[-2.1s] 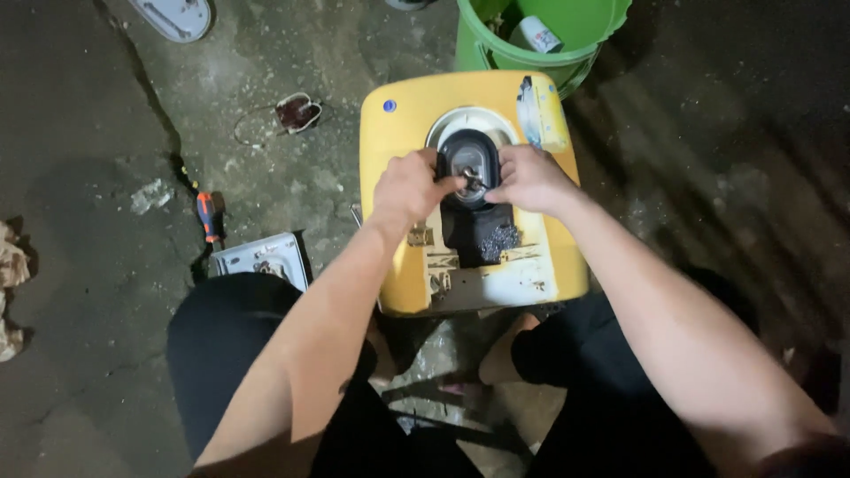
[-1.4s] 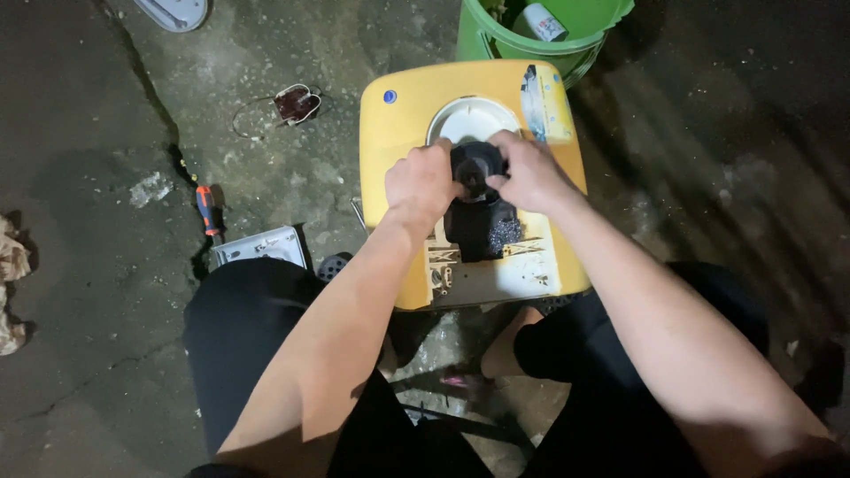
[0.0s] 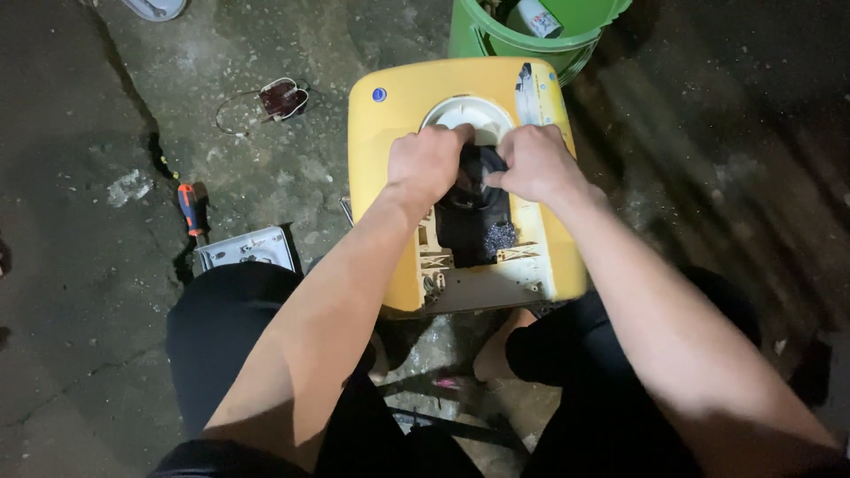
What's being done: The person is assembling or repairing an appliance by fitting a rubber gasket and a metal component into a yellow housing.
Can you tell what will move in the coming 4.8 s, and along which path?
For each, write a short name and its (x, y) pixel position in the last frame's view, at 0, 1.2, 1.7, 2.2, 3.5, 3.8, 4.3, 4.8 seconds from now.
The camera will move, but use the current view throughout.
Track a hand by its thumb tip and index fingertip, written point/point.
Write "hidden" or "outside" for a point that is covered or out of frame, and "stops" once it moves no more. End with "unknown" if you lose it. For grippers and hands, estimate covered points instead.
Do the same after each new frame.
left hand: (446, 148)/(470, 135) (444, 193)/(433, 165) (448, 171)/(438, 167) (440, 167)/(441, 150) (450, 167)/(447, 158) (453, 155)/(445, 129) (442, 153)/(445, 123) (434, 159)/(454, 143)
right hand: (495, 184)/(505, 167) (482, 181)/(475, 163) (486, 168)/(478, 146) (484, 163)/(467, 138) (486, 172)/(483, 149) (484, 159)/(484, 137) (487, 139)/(486, 118) (495, 137)/(498, 113)

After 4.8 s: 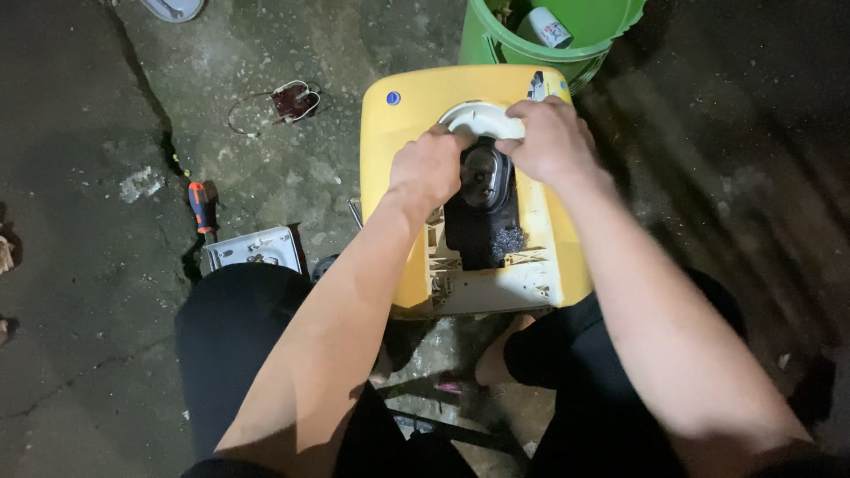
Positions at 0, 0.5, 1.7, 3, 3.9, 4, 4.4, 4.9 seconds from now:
metal heating element with black oval rubber gasket: (482, 177) hidden (477, 173) hidden (463, 181) (471, 197) (456, 187) (455, 188)
small metal bracket component: hidden hidden (505, 154) (491, 129) (494, 159) (498, 171) (481, 159) (484, 160)
left hand: (445, 163)/(465, 148) (533, 118)/(520, 110) (468, 442)/(462, 436) (520, 305)/(548, 200) (463, 157)/(464, 158) (474, 167)/(470, 164) (488, 213)/(484, 211) (425, 270)/(422, 269)
right hand: (506, 143)/(509, 119) (544, 207)/(547, 183) (512, 175)/(535, 167) (476, 166)/(483, 144) (479, 176)/(497, 161) (480, 180)/(501, 173) (478, 176)/(486, 172) (474, 171)/(487, 166)

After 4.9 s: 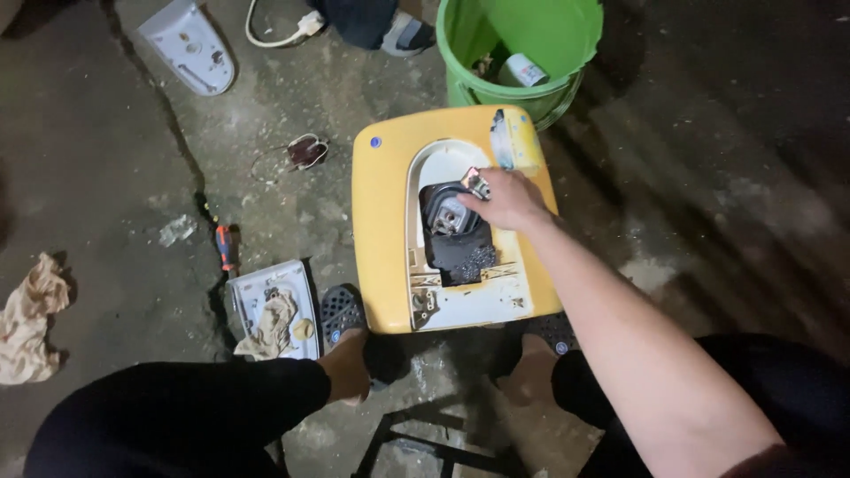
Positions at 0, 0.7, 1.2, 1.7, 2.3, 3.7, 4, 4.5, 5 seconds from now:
metal heating element with black oval rubber gasket: (450, 212) (455, 212) (465, 212) (466, 213) (471, 214) (477, 211) stops
small metal bracket component: (475, 185) (480, 184) (486, 187) (487, 185) (495, 187) (496, 183) (493, 185) (486, 186) (494, 183)
left hand: (426, 291)/(425, 290) (479, 392)/(473, 389) (447, 204)/(452, 183) (449, 201)/(453, 182) (455, 188)/(468, 189) (452, 196)/(453, 183) (445, 198)/(440, 188) (447, 197)/(438, 193) (442, 195)/(437, 185)
right hand: (465, 195)/(480, 190) (470, 198)/(484, 189) (484, 203)/(492, 197) (478, 202)/(489, 199) (490, 201)/(502, 192) (488, 197)/(501, 192) (489, 201)/(496, 193) stops

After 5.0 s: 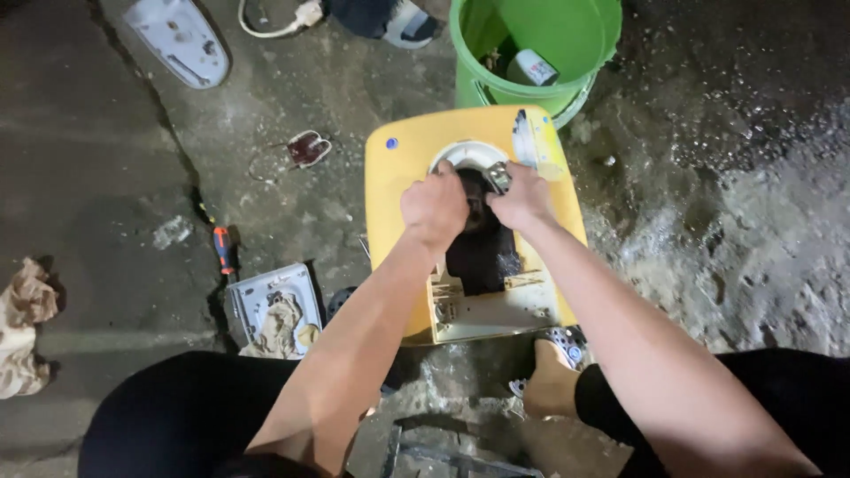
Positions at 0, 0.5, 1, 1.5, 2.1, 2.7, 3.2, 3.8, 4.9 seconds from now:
metal heating element with black oval rubber gasket: (475, 202) (475, 202) (477, 211) (476, 196) (479, 228) (399, 249) (413, 249) (540, 240) (524, 234)
small metal bracket component: (498, 177) (498, 176) (501, 185) (515, 163) (521, 137) (558, 205) (563, 211) (630, 215) (594, 156)
left hand: (447, 189)/(440, 179) (452, 191)/(447, 175) (455, 202)/(457, 182) (463, 177)/(449, 171) (478, 200)/(466, 183) (369, 244)/(368, 251) (359, 233)/(375, 240) (540, 192)/(519, 177) (506, 181)/(493, 190)
right hand: (490, 191)/(500, 181) (491, 198)/(501, 185) (496, 204)/(503, 188) (491, 179)/(497, 162) (518, 149)/(518, 166) (550, 237)/(577, 224) (545, 244)/(575, 218) (583, 224)/(584, 195) (548, 190)/(554, 178)

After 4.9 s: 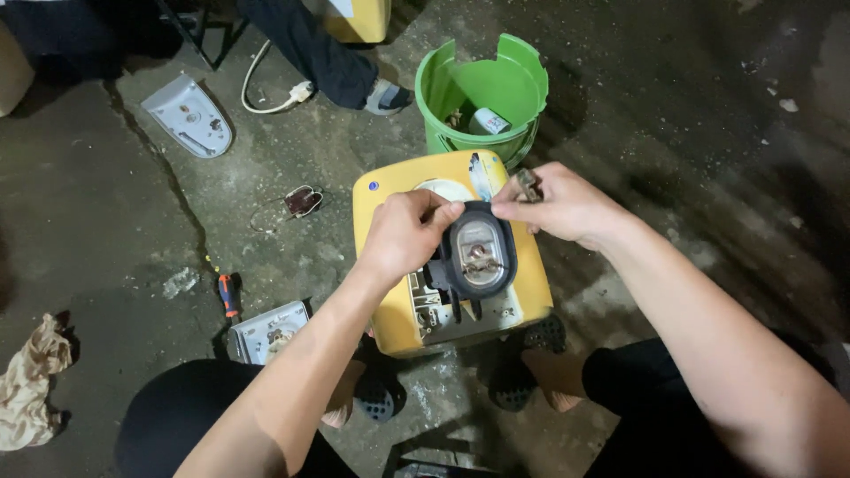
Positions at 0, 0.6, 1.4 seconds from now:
small metal bracket component: (526, 185) (515, 207) (509, 204)
left hand: (455, 207)/(450, 217) (456, 226)/(457, 219) (456, 234)/(453, 236)
right hand: (494, 214)/(500, 205) (495, 225)/(496, 217) (489, 224)/(490, 226)

